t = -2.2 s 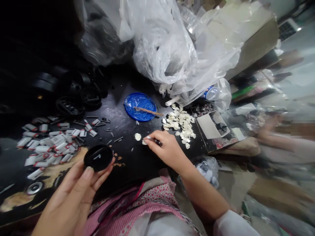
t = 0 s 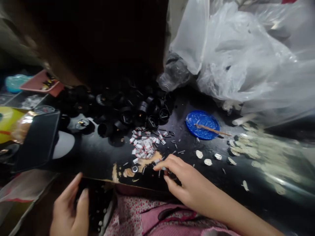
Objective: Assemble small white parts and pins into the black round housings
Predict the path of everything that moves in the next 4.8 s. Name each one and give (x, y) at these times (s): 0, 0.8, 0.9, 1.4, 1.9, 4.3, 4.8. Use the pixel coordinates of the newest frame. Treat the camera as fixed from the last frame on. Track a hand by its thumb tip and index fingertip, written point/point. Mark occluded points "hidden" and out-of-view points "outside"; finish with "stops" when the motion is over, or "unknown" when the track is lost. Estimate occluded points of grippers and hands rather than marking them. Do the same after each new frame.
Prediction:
black round housing: hidden (154, 165) (158, 168) (131, 161) (140, 162) hidden hidden
small metal-tipped hand tool: (167, 172) (171, 168) (176, 168) (150, 148) (160, 162) (207, 127) (198, 125)
left hand: (88, 191)/(76, 176) (150, 168)/(151, 157) (154, 171)/(154, 162) (130, 162)/(129, 154) (138, 163)/(140, 156) unknown
right hand: (167, 176)/(154, 172) (160, 171)/(156, 160) (164, 170)/(161, 164) (150, 148)/(148, 146) (155, 163)/(148, 156) (201, 126)/(204, 127) (196, 124)/(199, 126)

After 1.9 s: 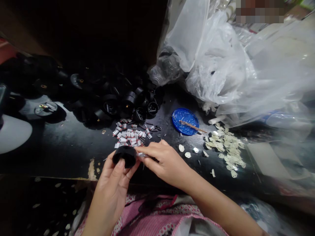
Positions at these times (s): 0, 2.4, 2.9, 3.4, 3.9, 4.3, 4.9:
black round housing: (125, 157) hidden hidden (151, 150) (155, 153) (156, 159) (146, 167)
small metal-tipped hand tool: (146, 156) (190, 123) (183, 122) (199, 129) (185, 147) (185, 156) (171, 154)
small white and red part: (139, 155) hidden hidden (181, 130) (166, 145) (168, 155) hidden
right hand: (141, 157)/(133, 150) (186, 122)/(188, 123) (181, 121)/(183, 122) (185, 128)/(187, 133) (170, 146)/(174, 148) (169, 162)/(167, 153) (156, 155)/(155, 162)

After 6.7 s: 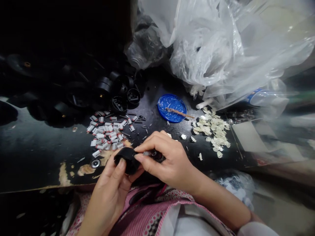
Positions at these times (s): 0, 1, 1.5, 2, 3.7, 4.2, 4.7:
black round housing: (127, 160) (116, 159) (127, 162) (124, 153) hidden hidden hidden
small metal-tipped hand tool: (154, 155) (149, 159) (145, 161) (149, 135) (142, 158) (181, 143) (184, 141)
left hand: (124, 156)/(126, 148) (114, 154)/(117, 148) (125, 163)/(127, 155) (121, 152)/(123, 144) unknown
right hand: (137, 158)/(137, 157) (145, 169)/(133, 154) (146, 168)/(145, 178) (148, 136)/(147, 135) (145, 155)/(145, 155) (177, 144)/(177, 140) (176, 140)/(174, 141)

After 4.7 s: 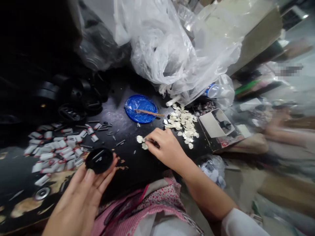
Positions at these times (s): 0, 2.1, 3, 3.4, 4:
black round housing: hidden hidden (67, 182) (42, 187) (22, 186)
small metal-tipped hand tool: (153, 142) (93, 195) (89, 170) (91, 141) (82, 144)
right hand: (144, 143)/(144, 144) (76, 204)/(73, 210) (64, 186)/(67, 177) (88, 144)/(93, 142) (84, 146)/(88, 143)

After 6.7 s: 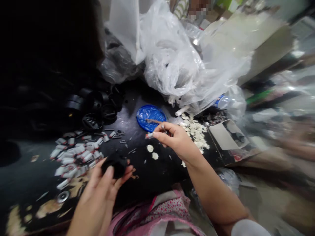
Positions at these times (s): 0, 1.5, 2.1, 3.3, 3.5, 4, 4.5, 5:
black round housing: (115, 166) (124, 194) (100, 176) (106, 170) (108, 169) (111, 169) (112, 178) (113, 186)
small metal-tipped hand tool: (165, 130) (153, 174) (119, 132) (138, 163) (141, 164) (144, 165) (145, 176) (145, 181)
small white and red part: (149, 136) (135, 191) hidden hidden hidden hidden hidden hidden
left hand: (111, 167)/(111, 157) (119, 192)/(123, 181) (94, 174)/(96, 163) (105, 168)/(107, 157) (106, 169)/(109, 157) (111, 169)/(112, 160) (107, 178)/(107, 165) (108, 179)/(111, 169)
right hand: (152, 134)/(155, 136) (133, 193)/(136, 190) (118, 131)/(120, 131) (127, 167)/(127, 164) (126, 167)/(126, 165) (128, 168)/(125, 166) (124, 176)/(120, 172) (123, 187)/(124, 186)

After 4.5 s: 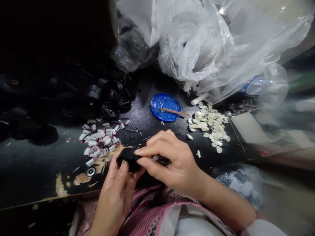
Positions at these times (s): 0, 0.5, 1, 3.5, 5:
black round housing: (129, 159) (131, 166) (131, 163) (133, 147) hidden
small metal-tipped hand tool: (160, 159) (161, 164) (154, 170) (162, 150) (179, 136)
left hand: (125, 159)/(124, 148) (126, 160)/(128, 152) (129, 157)/(131, 150) (133, 154)/(131, 143) unknown
right hand: (141, 158)/(137, 154) (140, 167)/(141, 166) (143, 163)/(141, 164) (147, 150)/(148, 150) (172, 137)/(174, 139)

